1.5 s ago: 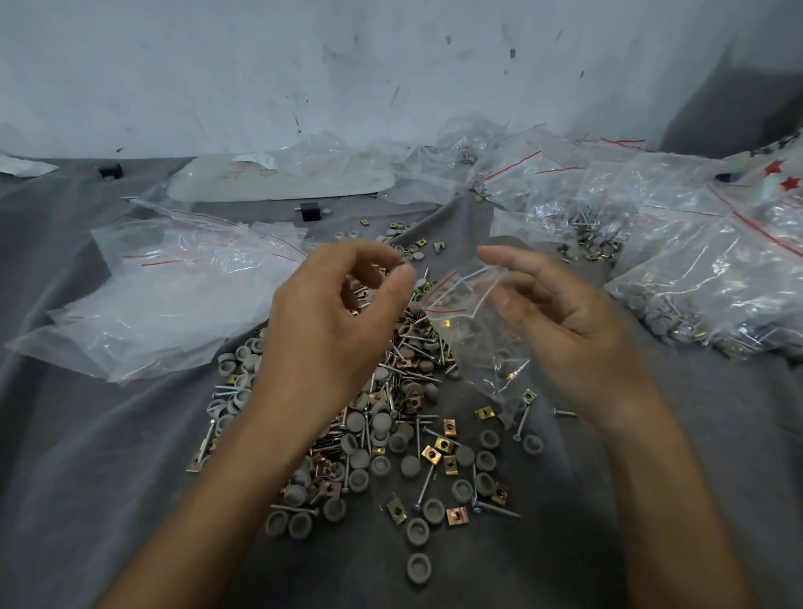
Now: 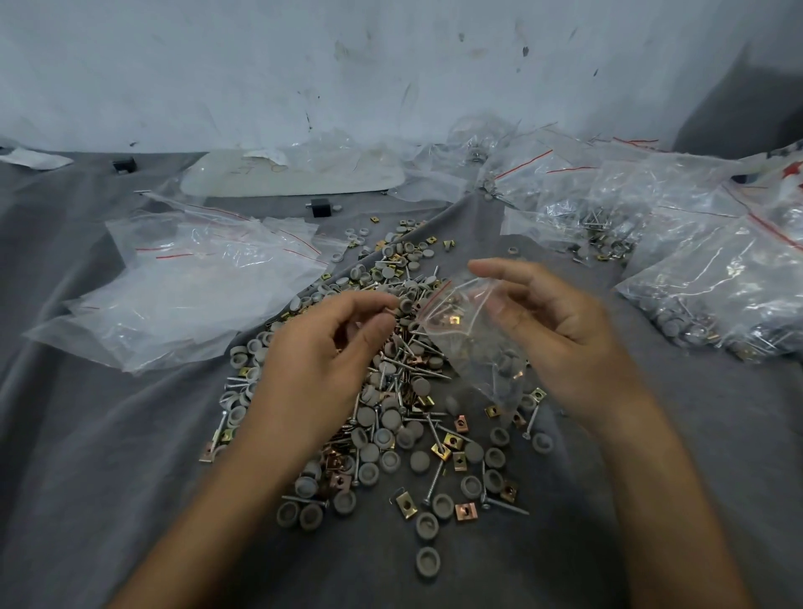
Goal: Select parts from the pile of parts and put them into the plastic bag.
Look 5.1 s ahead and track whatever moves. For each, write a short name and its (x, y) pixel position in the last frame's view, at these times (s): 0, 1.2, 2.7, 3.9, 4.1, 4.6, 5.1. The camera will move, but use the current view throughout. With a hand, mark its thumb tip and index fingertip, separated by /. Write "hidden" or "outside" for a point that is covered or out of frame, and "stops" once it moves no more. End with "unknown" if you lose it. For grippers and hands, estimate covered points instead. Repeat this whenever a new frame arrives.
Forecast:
small clear zip bag with red strip: (477, 337) (464, 357) (471, 341) (445, 350) (445, 351) (474, 330) (466, 338)
left hand: (388, 320)/(399, 299) (431, 341)/(427, 301) (388, 319)/(400, 313) (396, 322)/(405, 292) (417, 333)/(412, 299) (421, 380)/(423, 368) (426, 404)/(419, 386)
right hand: (485, 301)/(470, 268) (460, 317)/(437, 291) (484, 299)/(467, 275) (455, 317)/(434, 300) (457, 317)/(434, 299) (498, 287)/(485, 263) (487, 293)/(473, 268)

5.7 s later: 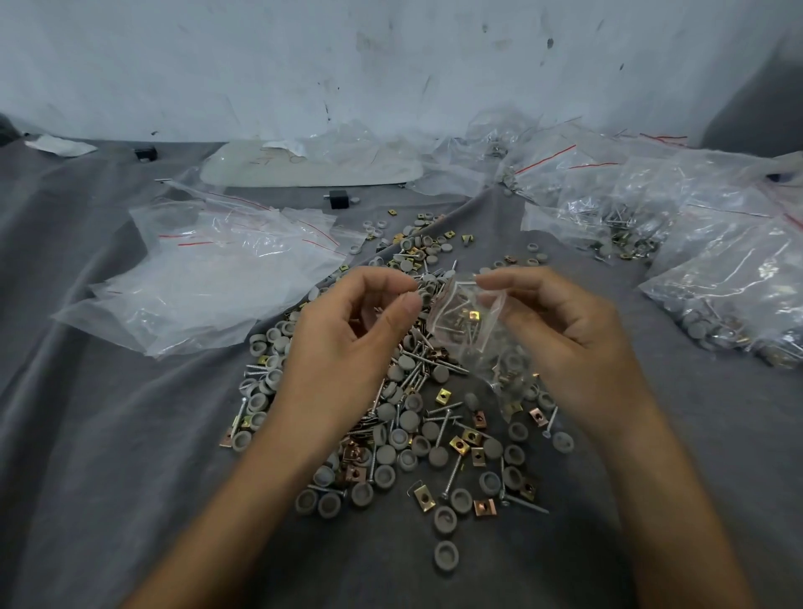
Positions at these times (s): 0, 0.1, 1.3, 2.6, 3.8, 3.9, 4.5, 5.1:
left hand: (417, 299)/(417, 291) (427, 305)/(427, 292) (470, 395)/(462, 390) (439, 376)/(405, 377) (398, 301)/(401, 317) (391, 290)/(396, 305) (432, 314)/(442, 284) (433, 311)/(438, 282)
right hand: (499, 301)/(479, 280) (487, 308)/(467, 289) (512, 288)/(500, 266) (517, 294)/(501, 268) (507, 298)/(490, 276) (505, 301)/(489, 278) (491, 307)/(467, 289) (489, 303)/(466, 288)

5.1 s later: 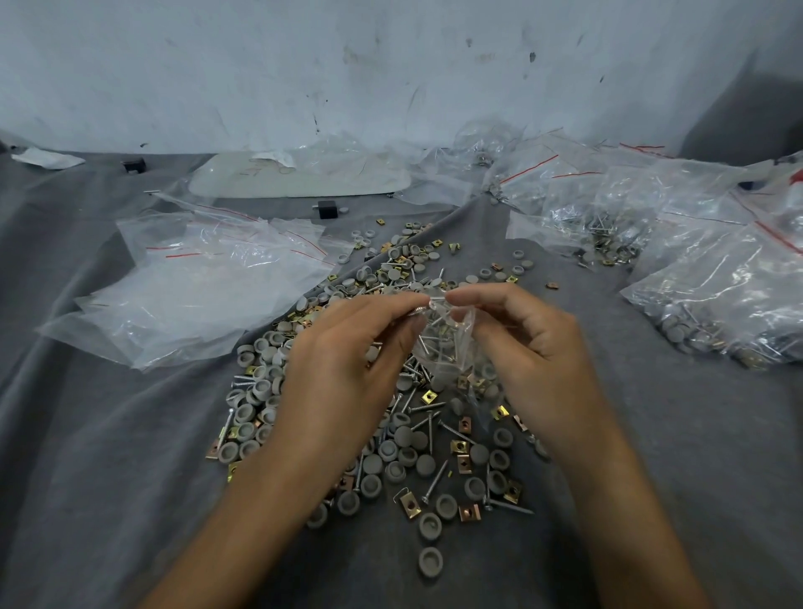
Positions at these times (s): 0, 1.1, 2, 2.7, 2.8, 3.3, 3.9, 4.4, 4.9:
small clear zip bag with red strip: (449, 348) (472, 330) (466, 337) (464, 335) (464, 335) (458, 336) (454, 339) (453, 338) (445, 344)
silver screw: hidden hidden hidden (366, 306) (365, 300) (411, 308) (409, 302) (417, 306) hidden
left hand: (416, 319)/(421, 291) (435, 346)/(433, 344) (441, 416)/(424, 400) (383, 307)/(381, 321) (380, 299)/(377, 318) (422, 319)/(425, 320) (423, 312)/(421, 308) (423, 312)/(430, 291) (407, 301)/(413, 272)
right hand: (471, 311)/(448, 296) (496, 295)/(483, 277) (489, 301)/(473, 281) (490, 303)/(474, 283) (488, 303)/(472, 283) (480, 303)/(461, 282) (475, 305)/(455, 285) (473, 306)/(455, 285) (468, 309)/(447, 293)

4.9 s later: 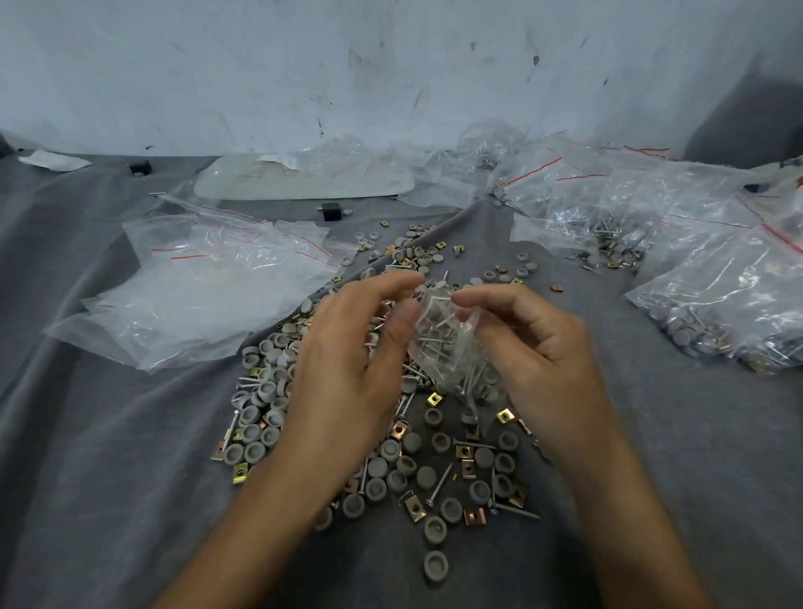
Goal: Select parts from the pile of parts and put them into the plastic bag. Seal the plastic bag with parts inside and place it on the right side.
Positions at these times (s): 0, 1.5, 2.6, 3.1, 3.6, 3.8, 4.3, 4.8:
small clear zip bag with red strip: (450, 347) (380, 351) (403, 401) (438, 425) (385, 366) (374, 358) (543, 386) outside
left hand: (413, 303)/(419, 275) (347, 324)/(357, 289) (405, 353)/(400, 357) unknown
right hand: (474, 312)/(452, 295) (461, 319)/(438, 310) (417, 370)/(415, 350) (458, 354)/(467, 344) (480, 318)/(481, 323) (474, 321)/(469, 321) (538, 397)/(557, 269) outside

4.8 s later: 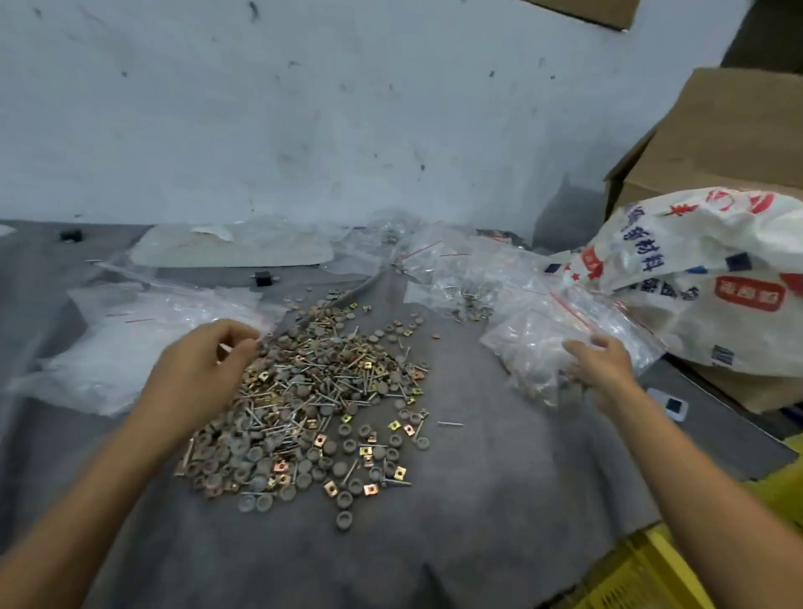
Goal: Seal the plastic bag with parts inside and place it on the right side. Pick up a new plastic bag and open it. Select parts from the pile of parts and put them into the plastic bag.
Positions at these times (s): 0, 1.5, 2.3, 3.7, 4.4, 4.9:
small clear zip bag with red strip: (558, 370) (535, 371) stops
small clear zip bag with red strip: hidden (266, 396) (282, 428) (318, 400) (378, 429) (382, 441)
left hand: (252, 341)/(259, 337) (190, 361)/(215, 368) (207, 413)/(214, 418) (277, 363)/(298, 366) (333, 472)/(328, 441) (293, 467)/(298, 457)
right hand: (561, 343)/(577, 345) (311, 416)/(300, 403) (334, 436)/(327, 394) (304, 373)/(321, 361) (353, 406)/(345, 375) (362, 423)/(349, 389)

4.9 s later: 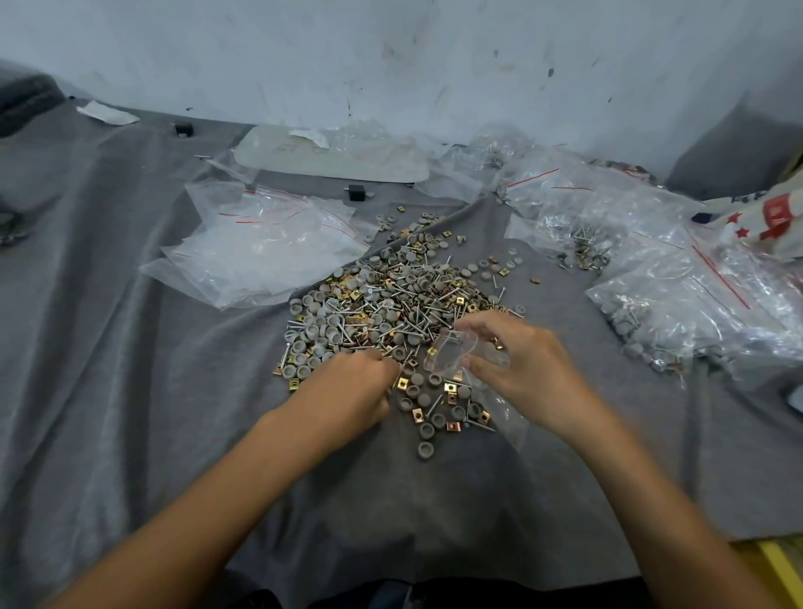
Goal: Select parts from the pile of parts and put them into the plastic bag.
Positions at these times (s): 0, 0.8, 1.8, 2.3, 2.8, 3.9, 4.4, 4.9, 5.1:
small clear zip bag with red strip: (479, 385) (453, 369) (461, 351) (454, 347) (460, 346) (451, 353) (446, 353) (441, 356) (441, 362)
left hand: (383, 390)/(387, 380) (397, 352)/(402, 348) (436, 331)/(438, 329) (435, 338)/(434, 344) (401, 312)/(403, 301) (413, 399)/(437, 383) (406, 415)/(414, 400) (379, 336)/(376, 323) (418, 333)/(415, 318)
right hand: (459, 363)/(451, 325) (460, 349)/(439, 321) (435, 377)/(464, 288) (459, 376)/(468, 288) (458, 326)/(463, 330) (454, 346)/(454, 340) (448, 350)/(449, 348) (440, 351)/(441, 350) (435, 352)/(433, 348)

